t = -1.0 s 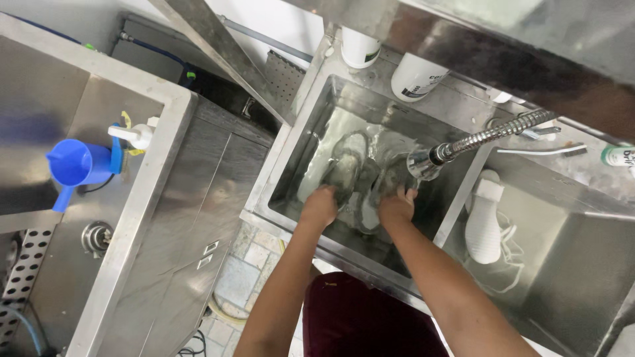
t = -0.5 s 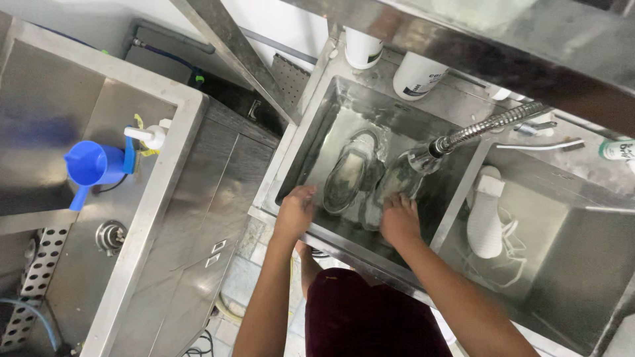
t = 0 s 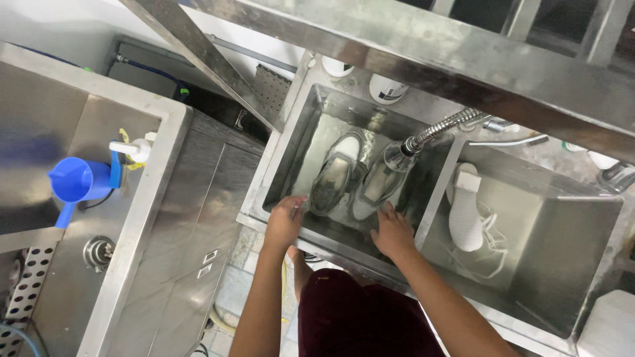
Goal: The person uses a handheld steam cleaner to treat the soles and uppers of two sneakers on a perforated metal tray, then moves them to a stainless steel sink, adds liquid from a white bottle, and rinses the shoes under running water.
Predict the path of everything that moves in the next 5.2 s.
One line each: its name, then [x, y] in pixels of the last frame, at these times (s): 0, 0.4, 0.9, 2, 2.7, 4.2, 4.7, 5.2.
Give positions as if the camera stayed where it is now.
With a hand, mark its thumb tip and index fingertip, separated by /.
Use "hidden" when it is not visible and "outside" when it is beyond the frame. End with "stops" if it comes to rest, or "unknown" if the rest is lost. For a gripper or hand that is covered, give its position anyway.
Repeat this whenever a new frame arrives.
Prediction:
grey sneaker with brown and cream sole: [337, 174] [337, 174] [337, 173] [346, 174] [346, 174] [346, 174] [353, 179] [358, 167]
grey sneaker with brown and cream sole: [380, 184] [380, 184] [380, 184] [394, 175] [393, 180] [393, 190] [392, 196] [398, 183]
left hand: [299, 209]/[304, 198] [300, 210]/[305, 199] [328, 208]/[329, 191] [380, 202]/[361, 173] [377, 200]/[378, 179] [312, 174]/[309, 171] [347, 195]/[328, 178] [348, 184]/[324, 159]
right hand: [373, 233]/[381, 207] [374, 231]/[382, 205] [372, 231]/[380, 204] [426, 245]/[427, 231] [423, 244]/[422, 231] [364, 239]/[370, 217] [368, 243]/[376, 221] [356, 217]/[381, 189]

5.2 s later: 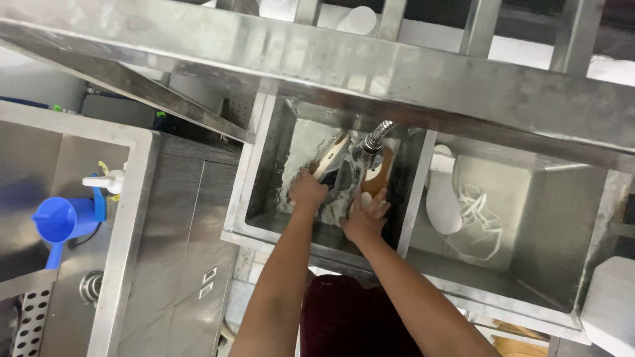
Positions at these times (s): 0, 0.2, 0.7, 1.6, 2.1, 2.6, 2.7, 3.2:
grey sneaker with brown and cream sole: [374, 179] [378, 177] [382, 183] [381, 180] [378, 181] [389, 187] stops
left hand: [328, 187]/[300, 165] [327, 192]/[313, 171] [312, 183]/[318, 161] [310, 191]/[317, 159] [318, 200]/[308, 180] [279, 200]/[281, 204] [259, 195]/[265, 205] [294, 202]/[298, 188]
right hand: [339, 220]/[359, 187] [346, 217]/[366, 183] [357, 215]/[378, 184] [356, 222]/[364, 188] [354, 223]/[368, 195] [393, 243]/[401, 239] [400, 249]/[413, 253] [422, 265]/[434, 240]

